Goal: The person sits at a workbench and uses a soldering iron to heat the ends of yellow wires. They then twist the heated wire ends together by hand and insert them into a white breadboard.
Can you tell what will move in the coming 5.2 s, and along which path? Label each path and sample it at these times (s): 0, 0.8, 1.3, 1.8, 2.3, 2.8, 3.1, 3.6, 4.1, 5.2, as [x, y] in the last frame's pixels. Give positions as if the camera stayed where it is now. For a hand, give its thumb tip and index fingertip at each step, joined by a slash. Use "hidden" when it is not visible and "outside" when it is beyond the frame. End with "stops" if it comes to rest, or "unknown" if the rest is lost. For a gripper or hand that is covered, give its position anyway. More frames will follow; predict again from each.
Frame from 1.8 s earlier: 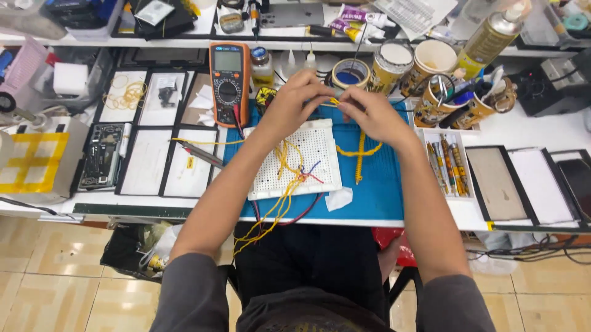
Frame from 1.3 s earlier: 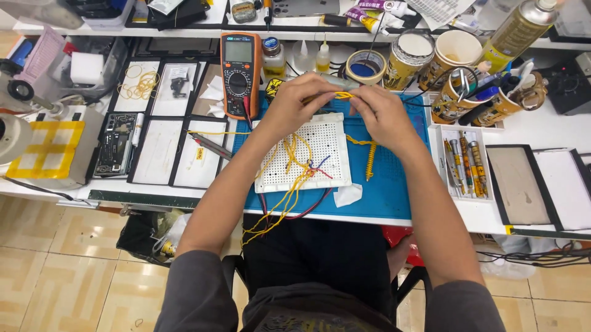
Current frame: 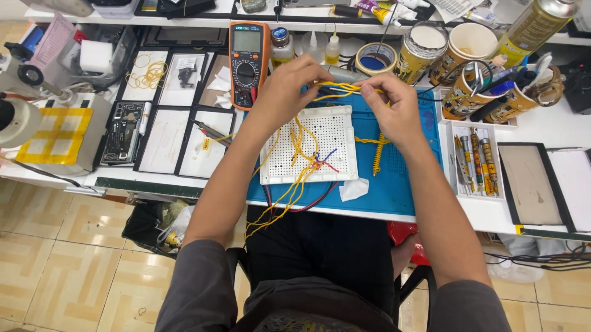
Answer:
braided yellow wires: [344, 89] [404, 83] [343, 126] [347, 131] [382, 103] [403, 173] [405, 195] stops
yellow wire coil: [379, 150] [379, 150] [379, 150] [379, 150] [379, 150] [379, 150] [383, 138] [421, 74] [372, 69] [336, 88]
left hand: [319, 88]/[329, 84] [173, 193]/[182, 176] [330, 154]/[331, 122] [321, 160]/[329, 140] [339, 247]/[346, 242] [284, 211]/[280, 195] [296, 213]/[289, 195] [279, 190]/[277, 178] [334, 79]/[338, 64] [324, 79]/[332, 63]
right hand: [363, 87]/[356, 86] [438, 67]/[423, 75] [355, 113]/[353, 120] [350, 119]/[346, 116] [406, 78]/[398, 87] [387, 105]/[388, 112] [376, 106]/[394, 98] [440, 57]/[437, 54] [412, 64]/[405, 63] [349, 95]/[345, 100]

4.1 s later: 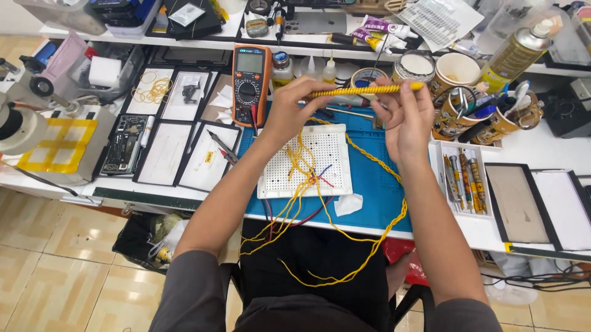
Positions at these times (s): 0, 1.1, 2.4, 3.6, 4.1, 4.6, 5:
braided yellow wires: [404, 205] [404, 205] [404, 205] [404, 205] [404, 205] [404, 205] [390, 223]
yellow wire coil: [365, 90] [329, 107] [331, 100] [378, 165] stops
white perforated breadboard: [305, 161] [305, 161] [305, 161] [303, 160] [309, 158] [310, 150] [309, 148]
left hand: [331, 99]/[334, 85] [322, 98]/[329, 84] [295, 81]/[298, 72] [249, 172]/[237, 161] [229, 180]/[213, 161] [261, 182]/[259, 169] [369, 260]/[362, 236]
right hand: [402, 87]/[396, 87] [344, 114]/[341, 119] [347, 115]/[346, 106] [345, 128]/[351, 131] [343, 129]/[350, 124] [345, 127]/[352, 122] [344, 130]/[346, 118]

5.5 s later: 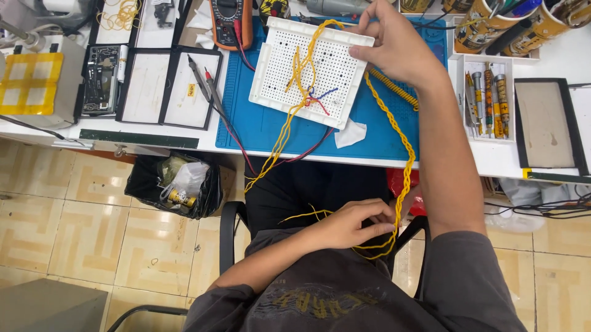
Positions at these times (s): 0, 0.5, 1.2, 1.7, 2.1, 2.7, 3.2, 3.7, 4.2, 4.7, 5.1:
braided yellow wires: [408, 171] [417, 98] [331, 25] [343, 20] [338, 24] [340, 18] [342, 21] [348, 30] [345, 27] [348, 18] [346, 25]
left hand: [392, 229]/[396, 225] [407, 127]/[406, 111] [345, 33]/[351, 26] [335, 17]/[345, 10] [332, 16]/[343, 6] [340, 22]/[336, 11] [333, 16]/[340, 10] [343, 22]/[345, 20] [340, 17]/[341, 10] [333, 7]/outside [336, 16]/[338, 15]
right hand: [349, 49]/[357, 31] outside/[378, 6] [353, 18]/[343, 2] [348, 25]/[342, 5] [349, 25]/outside [349, 20]/[345, 12] [350, 22]/[344, 18] [357, 21]/[354, 33] [352, 20]/[348, 32] [364, 13]/[352, 10] [354, 30]/[349, 28]

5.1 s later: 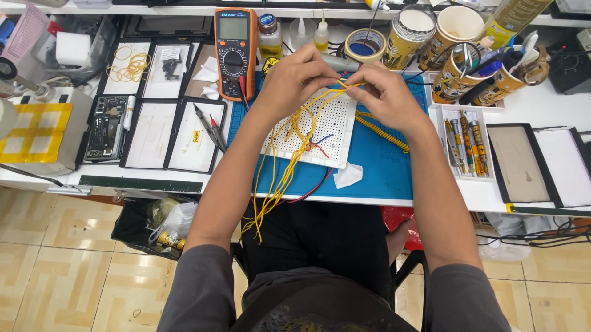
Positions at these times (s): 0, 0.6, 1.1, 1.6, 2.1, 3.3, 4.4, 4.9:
left hand: [335, 80]/[337, 79] [338, 118]/[350, 100] [330, 82]/[340, 71] [328, 73]/[334, 67] [333, 85]/[337, 85] [339, 81]/[333, 77] [333, 106]/[316, 98] [327, 79]/[334, 69]
right hand: [349, 90]/[345, 87] [354, 73]/[351, 76] [359, 71]/[352, 70] [349, 79]/[343, 78] [351, 71]/[346, 83] [355, 73]/[348, 75] [362, 66]/[352, 67] [363, 67]/[355, 69]

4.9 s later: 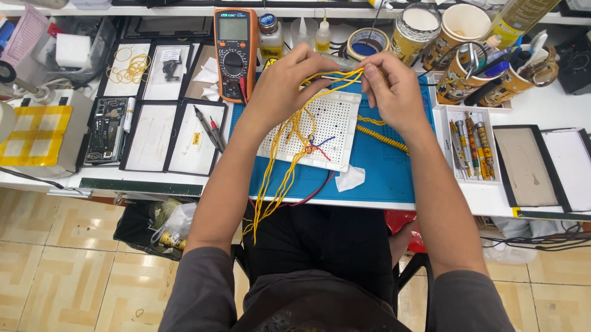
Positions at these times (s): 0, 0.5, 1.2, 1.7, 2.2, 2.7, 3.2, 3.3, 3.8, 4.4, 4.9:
braided yellow wires: [347, 77] [352, 81] [350, 77] [345, 77] [352, 78] [348, 80] [344, 86] [345, 86] [364, 73] [341, 186] [346, 209]
left hand: [330, 79]/[337, 69] [333, 92]/[330, 91] [338, 78]/[336, 73] [335, 74]/[333, 73] [336, 92]/[346, 95] [334, 88]/[341, 77] [339, 76]/[329, 74] [340, 78]/[329, 77] [334, 92]/[330, 109] [271, 279]/[246, 290] outside
right hand: [367, 66]/[358, 69] [365, 69]/[357, 73] [365, 67]/[354, 68] [362, 68]/[347, 72] [369, 61]/[356, 69] [364, 65]/[350, 70] [350, 83]/[349, 98] [351, 81]/[352, 94] [386, 57]/[374, 68] [354, 174]/[374, 172] [364, 170]/[369, 174]

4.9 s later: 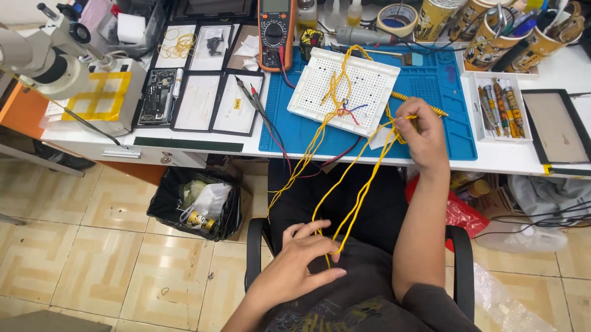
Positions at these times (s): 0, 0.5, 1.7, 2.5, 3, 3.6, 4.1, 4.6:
braided yellow wires: [383, 148] [368, 126] [359, 129] [386, 135] [397, 144] [376, 148] [383, 146] [519, 222]
left hand: [342, 276]/[330, 269] [292, 253]/[295, 258] [273, 152]/[272, 150] [274, 227]/[286, 219] [268, 265]/[268, 278] [297, 211]/[290, 186] [388, 135]/[384, 131] [498, 234]/[508, 227]
right hand: [399, 115]/[403, 122] [391, 89]/[394, 97] [400, 95]/[403, 109] [430, 93]/[427, 109] [438, 95]/[433, 111] [381, 121]/[386, 133] [396, 133]/[392, 139] [498, 174]/[497, 173]

